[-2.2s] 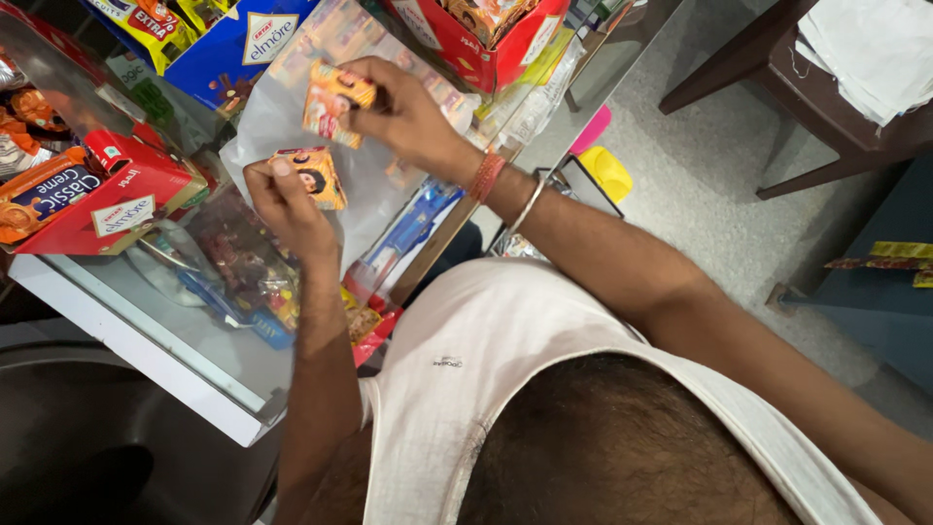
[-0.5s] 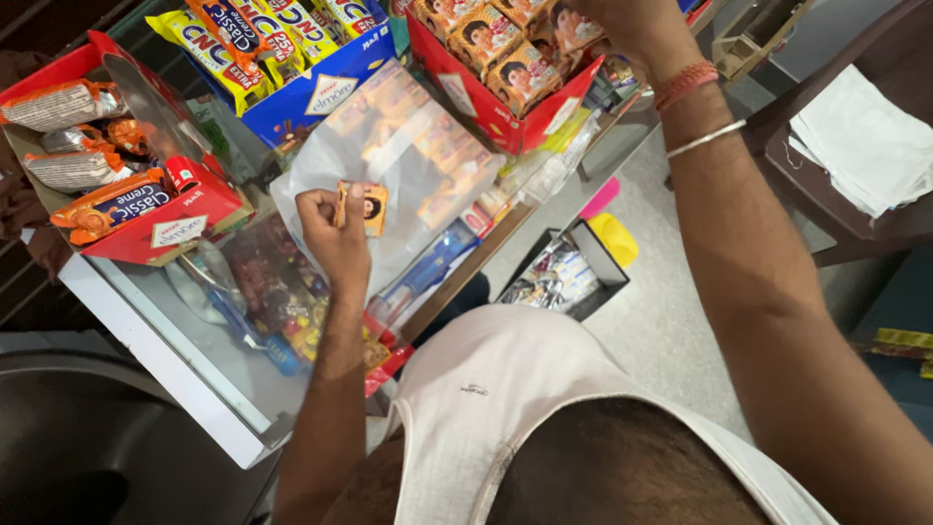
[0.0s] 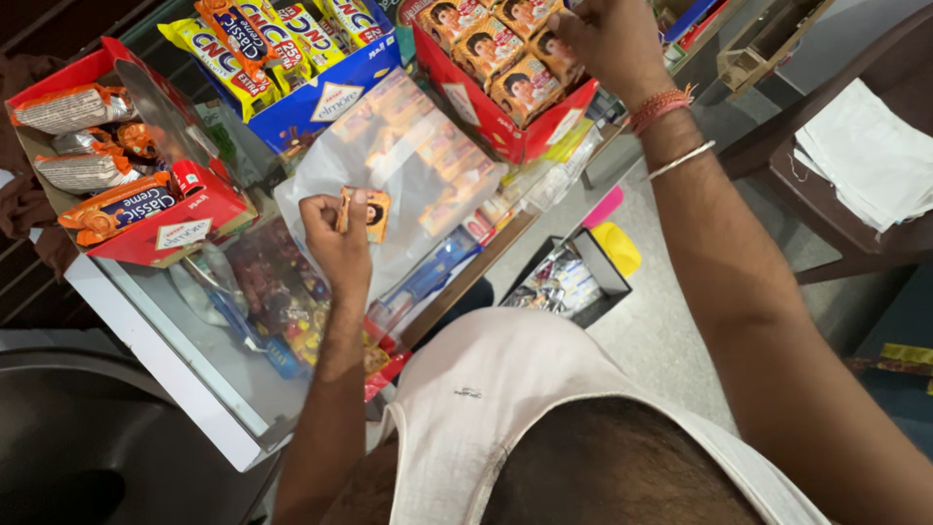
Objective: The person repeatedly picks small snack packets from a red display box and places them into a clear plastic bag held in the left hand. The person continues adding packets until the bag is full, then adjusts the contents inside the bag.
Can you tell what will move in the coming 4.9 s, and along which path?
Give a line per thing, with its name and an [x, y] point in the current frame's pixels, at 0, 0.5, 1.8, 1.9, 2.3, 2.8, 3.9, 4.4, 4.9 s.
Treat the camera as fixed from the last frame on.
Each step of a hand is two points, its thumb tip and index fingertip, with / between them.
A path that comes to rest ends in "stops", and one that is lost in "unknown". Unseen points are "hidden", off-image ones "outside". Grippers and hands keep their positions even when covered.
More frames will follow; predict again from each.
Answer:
small orange biscuit packet: [366, 213] [367, 211] [375, 209] [376, 209] [372, 213] [366, 208] [373, 171] [388, 156] [407, 155]
left hand: [359, 195]/[339, 207] [360, 192]/[341, 203] [354, 194]/[349, 194] [355, 193]/[350, 193] [344, 192]/[347, 193] [334, 191]/[341, 188] [357, 193]/[354, 176] [361, 194]/[366, 190] [360, 195]/[363, 190]

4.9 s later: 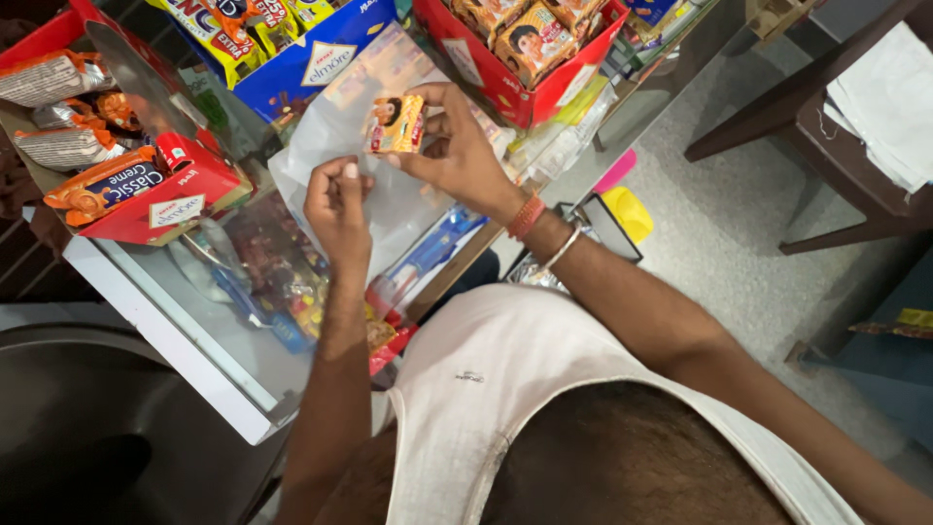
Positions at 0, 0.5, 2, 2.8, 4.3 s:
small orange biscuit packet: [395, 124] [391, 134] outside outside hidden
left hand: [349, 168]/[354, 163] [372, 177]/[320, 137] [352, 179]/[357, 161] [358, 178]/[362, 163] [346, 192]/[341, 181]
right hand: [392, 163]/[409, 97] [413, 166]/[395, 95] [422, 47]/outside outside [401, 153]/[401, 119]

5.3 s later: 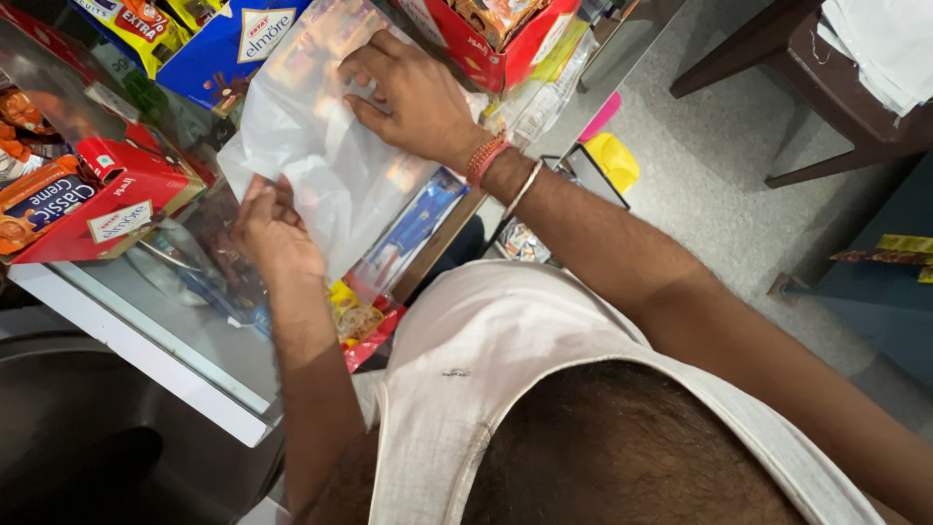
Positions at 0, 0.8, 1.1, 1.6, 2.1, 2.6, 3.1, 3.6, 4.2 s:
left hand: [268, 188]/[264, 170] [312, 172]/[291, 136] [325, 172]/[306, 134] [333, 153]/[317, 119] [328, 145]/[313, 114] [321, 142]/[311, 112] [316, 141]/[309, 111] [311, 137]/[307, 109] [303, 139]/[304, 112]
right hand: [352, 102]/[349, 77] [347, 102]/[343, 74] [349, 100]/[346, 74] [348, 101]/[347, 76] [346, 100]/[345, 77] [346, 100]/[344, 75] [347, 100]/[346, 74] [351, 108]/[343, 78] [433, 165]/[420, 131]

